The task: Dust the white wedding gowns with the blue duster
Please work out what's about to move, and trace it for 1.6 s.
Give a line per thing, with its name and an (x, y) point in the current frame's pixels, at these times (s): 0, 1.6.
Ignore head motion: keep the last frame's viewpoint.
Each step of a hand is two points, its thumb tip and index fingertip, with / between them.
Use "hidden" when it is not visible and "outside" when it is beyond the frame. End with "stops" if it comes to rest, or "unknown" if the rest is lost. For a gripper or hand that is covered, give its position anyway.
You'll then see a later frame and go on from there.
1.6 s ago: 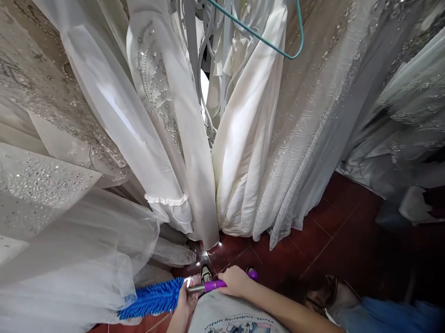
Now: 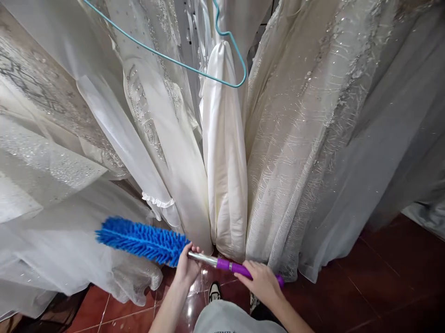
blue duster with purple handle: (182, 253) (238, 253)
left hand: (194, 244)/(192, 248) (247, 243)/(247, 251)
right hand: (236, 274)/(241, 272) (289, 277)/(289, 278)

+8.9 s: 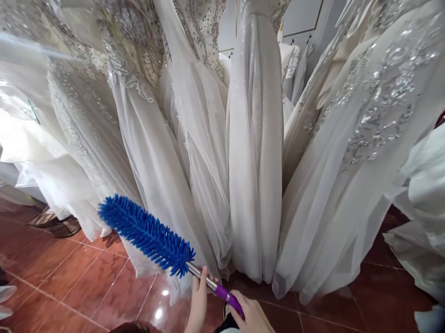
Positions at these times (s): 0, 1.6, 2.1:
blue duster with purple handle: (179, 260) (267, 250) (261, 270)
left hand: (209, 268)/(205, 270) (288, 254)/(290, 263) (267, 268)/(267, 267)
right hand: (232, 308)/(227, 297) (322, 293)/(315, 285) (314, 290)/(314, 293)

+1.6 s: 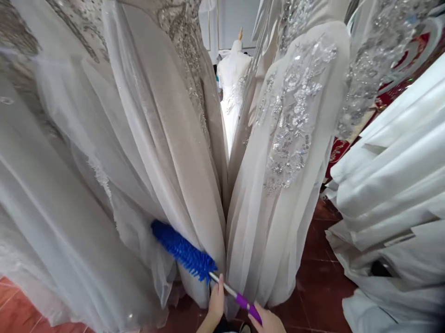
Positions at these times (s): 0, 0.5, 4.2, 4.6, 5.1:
blue duster with purple handle: (206, 271) (195, 298) (201, 272) (201, 252) (186, 248)
left hand: (224, 275)/(226, 284) (203, 293)/(205, 291) unknown
right hand: (253, 314)/(250, 304) (245, 313)/(245, 315) (256, 303)/(258, 305) (251, 274)/(252, 277) (239, 262)/(241, 266)

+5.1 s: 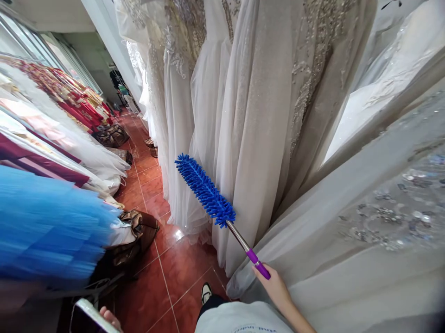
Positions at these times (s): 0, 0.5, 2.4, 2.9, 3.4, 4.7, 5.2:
blue duster with purple handle: (222, 216) (210, 207) hidden hidden (321, 243) (351, 300) outside
smartphone: hidden (78, 245) (107, 297) outside outside outside outside
right hand: (255, 268)/(256, 274) (224, 254)/(226, 261) unknown

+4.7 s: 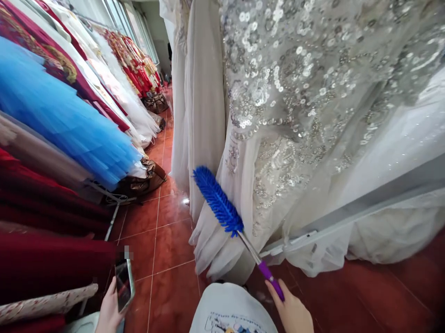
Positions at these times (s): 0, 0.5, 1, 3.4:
blue duster with purple handle: (236, 228) (246, 256) (259, 290) (358, 219)
smartphone: (124, 284) (133, 265) outside (402, 325)
left hand: (123, 282)/(126, 273) (128, 264)/(136, 258) outside outside/(381, 313)

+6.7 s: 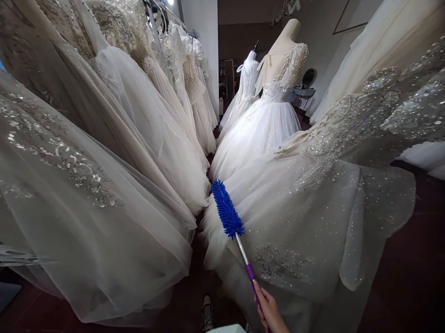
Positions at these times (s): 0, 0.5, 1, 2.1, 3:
blue duster with purple handle: (236, 232) (242, 245) (247, 258) (231, 287) (264, 323)

